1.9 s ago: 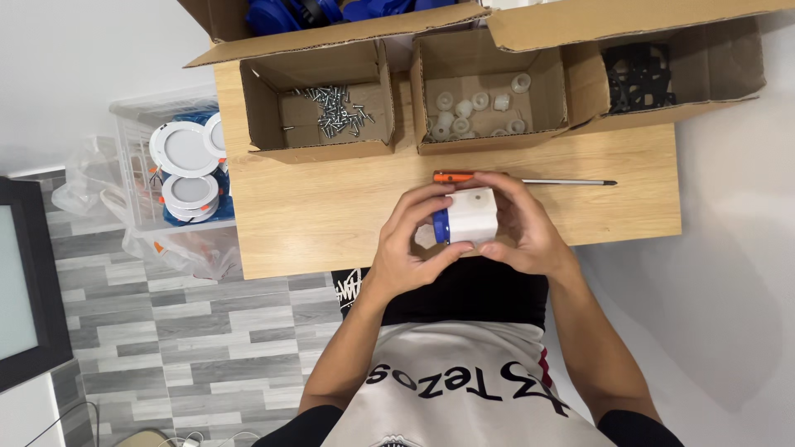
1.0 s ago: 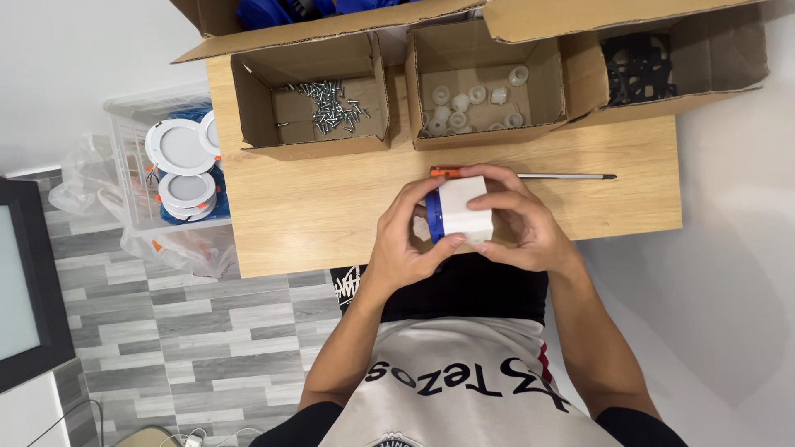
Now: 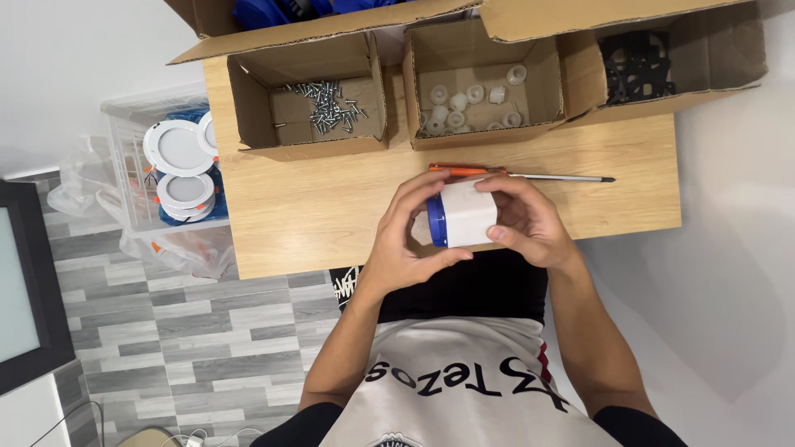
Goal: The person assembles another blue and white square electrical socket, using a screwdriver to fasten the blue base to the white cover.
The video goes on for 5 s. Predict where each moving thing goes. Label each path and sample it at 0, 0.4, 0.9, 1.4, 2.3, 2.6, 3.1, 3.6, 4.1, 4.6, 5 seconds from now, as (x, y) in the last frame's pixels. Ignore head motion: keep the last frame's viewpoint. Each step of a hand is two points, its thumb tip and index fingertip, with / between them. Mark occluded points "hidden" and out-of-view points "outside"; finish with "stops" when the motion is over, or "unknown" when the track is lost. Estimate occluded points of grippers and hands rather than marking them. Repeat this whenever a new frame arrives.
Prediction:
left hand: (475, 262)/(443, 188) (465, 249)/(442, 188) (467, 250)/(454, 202) (469, 254)/(445, 193) (474, 262)/(444, 200) (461, 244)/(442, 194) (430, 220)/(436, 179) (477, 286)/(457, 187) (478, 271)/(452, 185) stops
right hand: (497, 235)/(488, 190) (499, 231)/(483, 187) (492, 249)/(481, 179) (486, 259)/(489, 185) (486, 251)/(488, 176) (473, 258)/(489, 175) (465, 259)/(487, 187) (463, 265)/(480, 200) (461, 255)/(483, 206) (460, 253)/(483, 223) (463, 255)/(481, 228)

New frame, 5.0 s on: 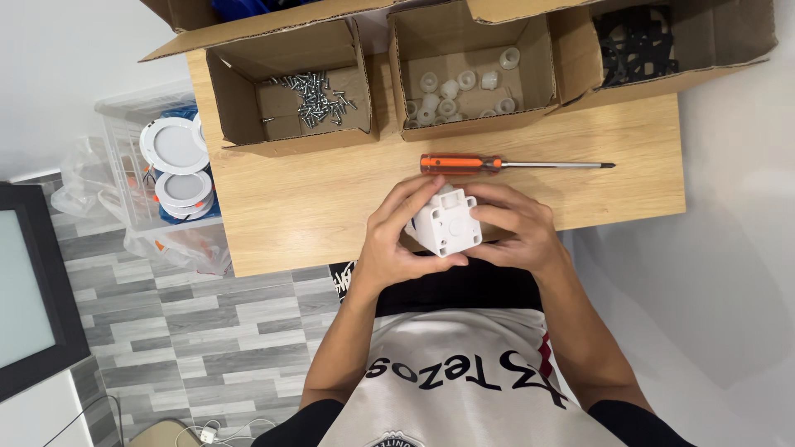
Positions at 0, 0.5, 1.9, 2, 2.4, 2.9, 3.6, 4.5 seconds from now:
assembled blue and white socket: (446, 221) (446, 222) (446, 220) (446, 220) (442, 218) (313, 236) (165, 199) hidden
left hand: (470, 267)/(440, 183) (470, 267)/(440, 184) (469, 265)/(441, 183) (471, 266)/(441, 183) (460, 265)/(427, 182) (335, 270)/(304, 204) (181, 192)/(149, 192) outside
right hand: (455, 248)/(473, 221) (457, 250)/(474, 223) (450, 247)/(471, 221) (450, 246)/(475, 221) (484, 220)/(503, 220) (492, 212)/(490, 212) (461, 212)/(467, 220) (459, 225)/(464, 230)

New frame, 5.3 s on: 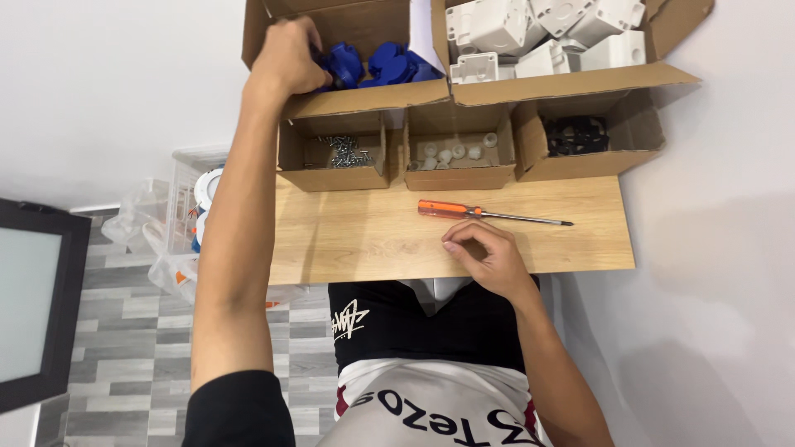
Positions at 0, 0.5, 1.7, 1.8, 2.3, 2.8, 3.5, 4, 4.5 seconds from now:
blue socket base with black core: hidden (369, 185) (416, 245) (417, 246) (419, 248) (421, 250) (412, 239) stops
black square gasket: hidden hidden hidden hidden hidden (609, 129) (428, 256) (417, 238) (417, 241)
left hand: (332, 86)/(324, 57) (403, 200)/(375, 180) (445, 275)/(407, 240) (445, 276)/(407, 240) (447, 280)/(411, 242) (448, 285)/(411, 242) (411, 274)/(418, 269) (407, 251)/(411, 253) (408, 256)/(412, 253)
right hand: (448, 251)/(453, 256) (444, 252)/(449, 257) (600, 144)/(602, 136) (609, 143)/(594, 134) (595, 137)/(597, 135) (615, 142)/(629, 136) (459, 263)/(460, 251) (429, 258)/(432, 248) (434, 254)/(430, 250)

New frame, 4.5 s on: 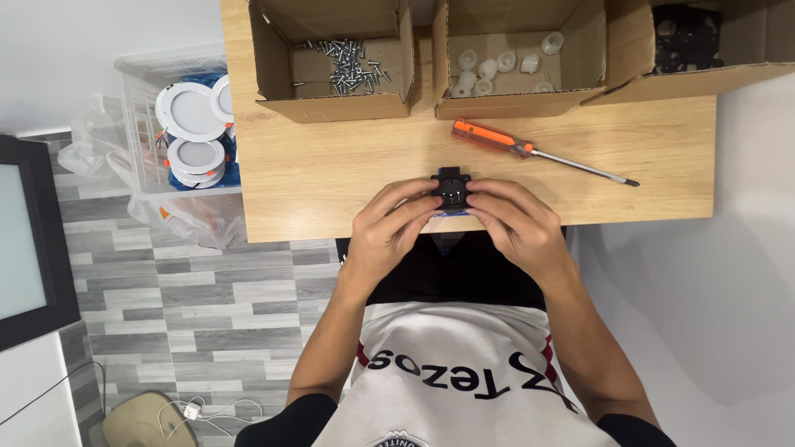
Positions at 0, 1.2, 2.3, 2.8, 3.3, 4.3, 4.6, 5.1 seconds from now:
blue socket base with black core: (451, 195) (451, 194) (456, 198) (457, 198) (461, 193) (422, 172) (421, 170) (408, 164)
black square gasket: (451, 191) (451, 192) (456, 197) (457, 199) (460, 195) (420, 170) (420, 168) (409, 163)
white square socket housing: hidden hidden hidden hidden hidden outside outside (574, 142)
left hand: (439, 211)/(445, 207) (439, 216)/(443, 217) (452, 226)/(444, 216) (454, 224)/(443, 188) (453, 193)/(453, 187) (447, 199)/(433, 138) (446, 195)/(430, 135) (404, 186)/(412, 130)
right hand: (472, 207)/(467, 201) (473, 214)/(468, 213) (484, 208)/(474, 193) (476, 192)/(472, 187) (481, 194)/(481, 186) outside outside (541, 203)/(635, 96)

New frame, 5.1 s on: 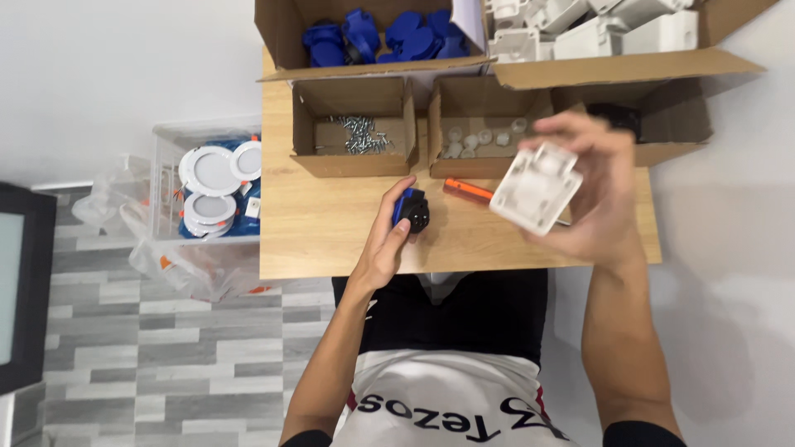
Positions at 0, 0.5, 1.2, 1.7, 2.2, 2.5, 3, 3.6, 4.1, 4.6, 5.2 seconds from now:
blue socket base with black core: (411, 210) (412, 213) (455, 245) (460, 249) stops
white square socket housing: (535, 189) (476, 244) (459, 253) stops
small white threaded cap: hidden hidden hidden hidden hidden hidden hidden hidden hidden (507, 157) (513, 249)
left hand: (408, 226)/(414, 185) (399, 220)/(415, 185) (465, 274)/(458, 230) (469, 270)/(469, 230) (472, 271)/(469, 233) (471, 267)/(470, 237) (473, 270)/(471, 239) stops
right hand: (516, 236)/(572, 158) (473, 266)/(485, 218) (453, 281)/(464, 231) (457, 282)/(465, 231) (457, 282)/(467, 231) (455, 282)/(466, 231) (459, 290)/(458, 223) (466, 145)/(446, 139) (461, 140)/(454, 149) (495, 177)/(506, 160) (520, 263)/(521, 250)

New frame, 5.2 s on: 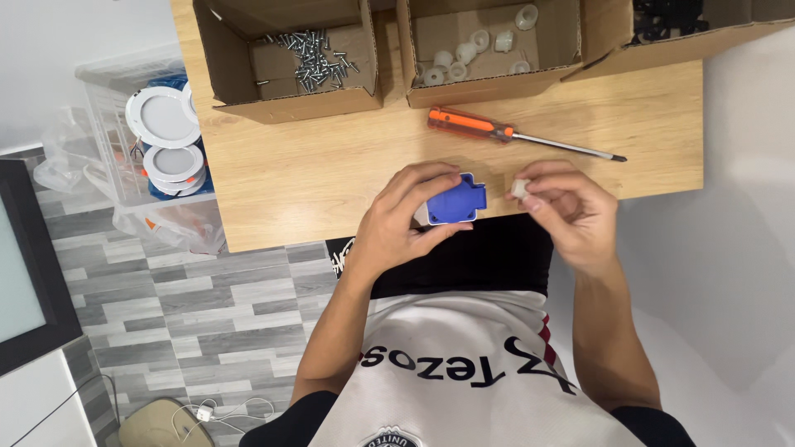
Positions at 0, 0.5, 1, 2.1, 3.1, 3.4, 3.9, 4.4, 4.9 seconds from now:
blue socket base with black core: (456, 201) (445, 201) (444, 201) (436, 209) (434, 212) (435, 212) (429, 208) (437, 201) (438, 201)
white square socket housing: (451, 206) (443, 203) (443, 204) (441, 208) (441, 209) (442, 209) (433, 204) stops
small white threaded cap: (520, 189) (489, 196) (483, 200) (474, 203) (473, 204) (472, 200) (464, 189) hidden hidden
orange-handled screwdriver: (527, 138) (527, 138) (527, 138) (527, 138) (527, 138) (527, 138) (527, 138) (537, 141) (633, 104)
left hand: (474, 230)/(466, 182) (468, 233)/(448, 182) (466, 236)/(450, 185) (462, 241)/(441, 194) (463, 242)/(439, 200) (462, 240)/(439, 201) (459, 229)/(432, 194) (464, 229)/(442, 184) (464, 236)/(442, 186)
right hand: (530, 205)/(530, 190) (496, 212)/(497, 190) (490, 207)/(484, 200) (482, 208)/(473, 216) (483, 211)/(479, 206) (474, 215)/(482, 199) (467, 186)/(476, 185) (483, 150)/(474, 129) (689, 131)/(681, 91)

